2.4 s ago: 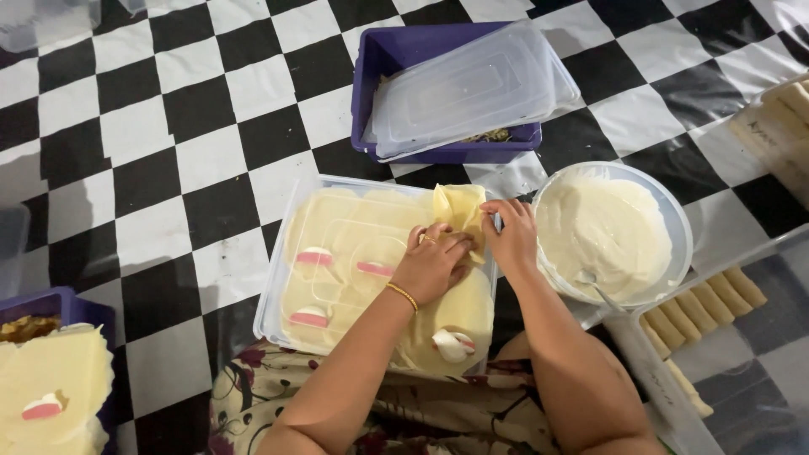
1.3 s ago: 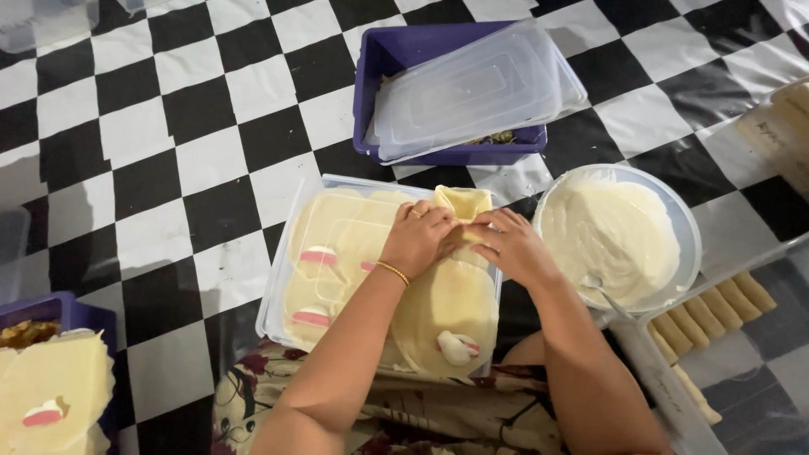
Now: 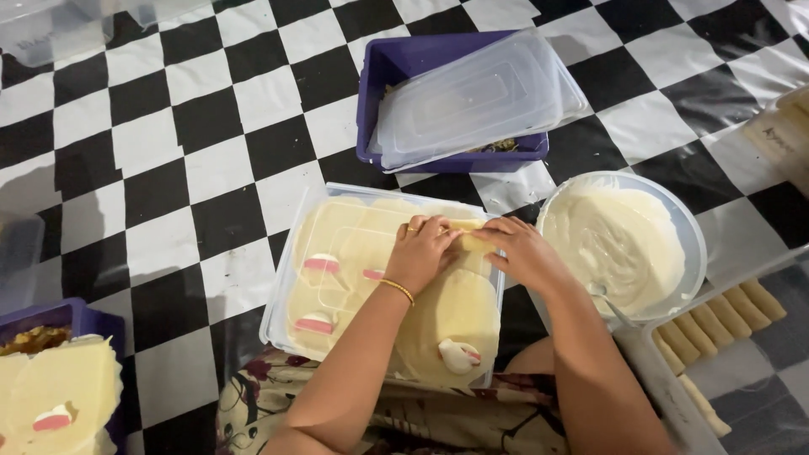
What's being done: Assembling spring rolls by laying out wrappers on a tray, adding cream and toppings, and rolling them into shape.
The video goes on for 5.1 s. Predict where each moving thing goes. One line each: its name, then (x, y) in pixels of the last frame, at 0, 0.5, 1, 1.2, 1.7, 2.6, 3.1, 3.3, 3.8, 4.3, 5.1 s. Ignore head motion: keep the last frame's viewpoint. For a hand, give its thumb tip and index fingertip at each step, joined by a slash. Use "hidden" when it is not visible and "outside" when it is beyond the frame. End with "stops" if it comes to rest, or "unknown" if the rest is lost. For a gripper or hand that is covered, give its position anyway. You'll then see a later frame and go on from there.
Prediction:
yellow spring roll wrapper with filling: (468, 236) (468, 223) (474, 225) (461, 249) (439, 276) (757, 352) (703, 380) (701, 370) (714, 407) stops
yellow spring roll wrapper with filling: (449, 326) (449, 326) (449, 326) (449, 326) (449, 326) (449, 326) (449, 326) (449, 326) (449, 326) (451, 318) (451, 308)
left hand: (453, 252)/(456, 237) (453, 225)/(456, 216) (461, 246)/(468, 225) (458, 254)/(469, 241) (435, 274)/(444, 267) (318, 350)/(350, 343) (322, 350)/(354, 343) (336, 348)/(354, 337) (442, 386)/(442, 363) (449, 366)/(444, 362) (430, 332)/(424, 317)
right hand: (487, 256)/(479, 237) (488, 220)/(479, 219) (479, 225)/(487, 206) (470, 237)/(477, 204) (444, 319)/(439, 271) (740, 370)/(754, 369) (700, 387)/(703, 373) (698, 379)/(708, 359) (505, 359)/(503, 353) (490, 351)/(492, 349) (464, 346)/(455, 336)

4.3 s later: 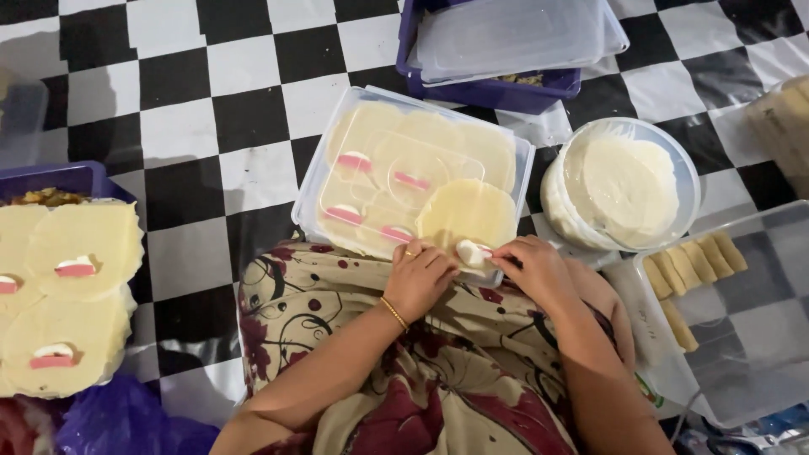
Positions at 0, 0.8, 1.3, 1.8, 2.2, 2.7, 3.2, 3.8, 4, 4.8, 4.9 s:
yellow spring roll wrapper with filling: (466, 227) (468, 219) (472, 216) (483, 221) (473, 214) (473, 218) (474, 214) (474, 204) (475, 203) (482, 189) (481, 185)
left hand: (456, 273)/(453, 268) (442, 243)/(438, 228) (433, 251)/(435, 239) (471, 277)/(473, 244) (472, 269)/(476, 235) (464, 261)/(462, 239) (465, 255)/(466, 235) (472, 227)/(461, 212) (462, 234)/(455, 205) (472, 210)/(471, 192) (470, 214)/(470, 190)
right hand: (496, 263)/(499, 261) (475, 252)/(469, 241) (477, 255)/(468, 240) (517, 253)/(517, 251) (489, 245)/(487, 246) (491, 248)/(488, 238) (483, 251)/(483, 236) (486, 234)/(482, 221) (488, 226)/(486, 217) (495, 209)/(487, 192) (494, 207)/(487, 190)

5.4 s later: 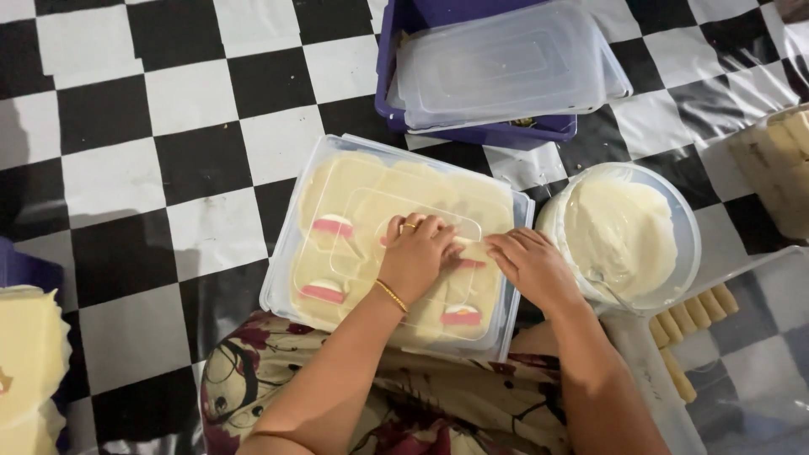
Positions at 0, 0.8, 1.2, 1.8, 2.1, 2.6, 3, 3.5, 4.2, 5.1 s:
yellow spring roll wrapper with filling: (471, 250) (465, 229) (449, 241) (495, 230) (597, 259) (670, 348) (649, 347) (692, 367) (692, 367) hidden
clear plastic lid used as a rolling tray: (397, 246) (397, 246) (397, 246) (397, 246) (397, 246) (352, 229) (371, 245) (426, 252) (418, 250) (515, 86)
left hand: (457, 252)/(459, 234) (477, 267)/(474, 223) (412, 223)/(452, 209) (421, 285)/(441, 207) (469, 366)/(475, 322) (364, 345)/(365, 332) (385, 357)/(381, 328) (437, 371)/(429, 360) (445, 371)/(420, 356) (439, 357)/(430, 331)
right hand: (490, 254)/(489, 242) (469, 286)/(488, 213) (445, 300)/(456, 217) (505, 245)/(491, 213) (595, 266)/(590, 240) (674, 368)/(678, 353) (654, 364)/(657, 348) (584, 311)/(583, 285) (522, 291)/(523, 276) (715, 103)/(694, 98)

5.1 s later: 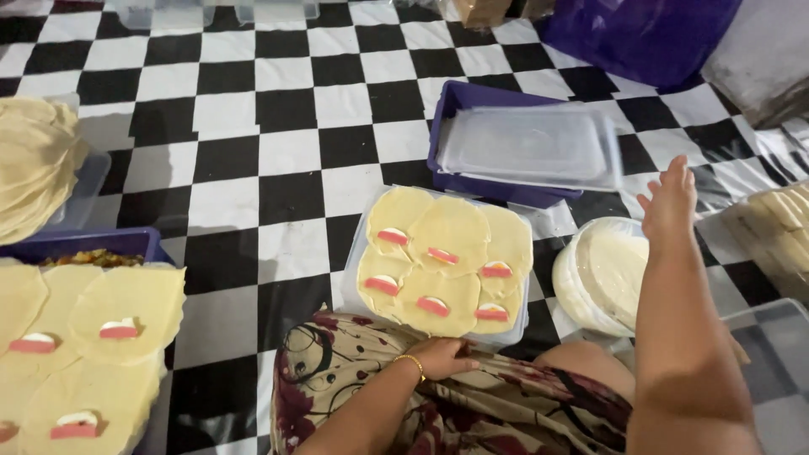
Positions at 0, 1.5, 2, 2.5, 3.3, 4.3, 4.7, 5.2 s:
metal spoon: hidden hidden hidden hidden (612, 352) (593, 318) (524, 259) (498, 253)
plastic tray of six topped wrappers: (439, 264) (439, 264) (439, 264) (439, 264) (465, 262) (459, 262) (460, 267) (458, 268)
left hand: (475, 369)/(465, 352) (492, 424)/(486, 410) (482, 378)/(473, 350) (356, 196)/(353, 200) (379, 229)/(366, 245) (382, 226)/(372, 233) (370, 228)/(364, 234) (368, 228)/(365, 235)
right hand: (685, 164)/(673, 165) outside (719, 397)/(719, 362) (582, 280)/(578, 268) (611, 351)/(627, 344) (613, 334)/(610, 331) (540, 278)/(535, 271) (522, 271)/(514, 264)

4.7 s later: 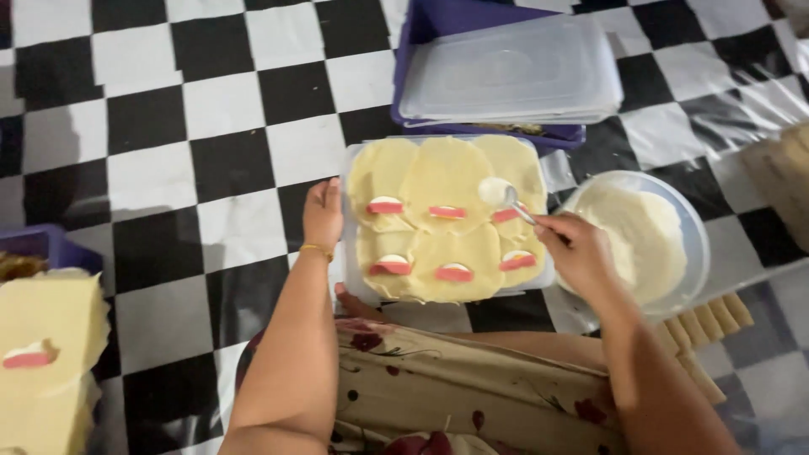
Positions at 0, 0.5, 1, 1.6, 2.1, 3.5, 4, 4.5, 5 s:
metal spoon: (520, 209) (488, 202) (601, 246) (598, 229) (587, 190) (487, 259) (600, 236) (593, 246) (562, 245)
left hand: (336, 180)/(332, 186) (334, 180)/(333, 187) (333, 177)/(328, 187) (333, 178)/(330, 188) (328, 178)/(325, 189) (318, 180)/(317, 189) (328, 180)/(326, 189) (329, 175)/(324, 186) (321, 177)/(320, 189)
right hand: (538, 234)/(533, 226) (517, 226)/(508, 217) (619, 260)/(611, 258) (610, 255)/(606, 240) (603, 226)/(597, 213) (520, 282)/(508, 272) (619, 254)/(615, 253) (612, 269)/(606, 258) (590, 274)/(581, 262)

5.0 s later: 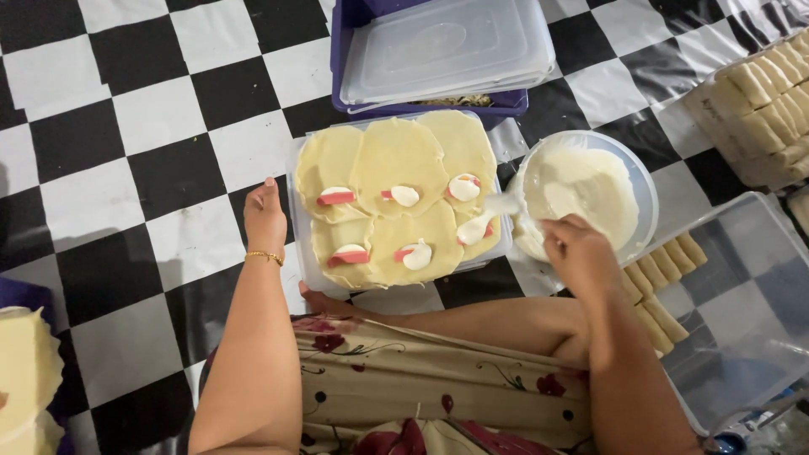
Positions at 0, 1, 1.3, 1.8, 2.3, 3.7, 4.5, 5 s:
metal spoon: (520, 214) (555, 208) (421, 183) (522, 132) (548, 239) (560, 240) (563, 208) (552, 213)
left hand: (269, 177)/(272, 190) (276, 169)/(280, 181) (271, 175)/(278, 182) (277, 180)/(282, 183) (272, 181)/(272, 194) (276, 179)/(283, 191) (605, 413)/(605, 382) (544, 321)/(533, 292)
right hand: (549, 238)/(539, 228) (570, 230)/(568, 221) (447, 206)/(439, 196) (548, 167)/(540, 153) (567, 243)/(560, 247) (578, 237)/(581, 236) (571, 212)/(574, 216) (567, 223)/(566, 228)

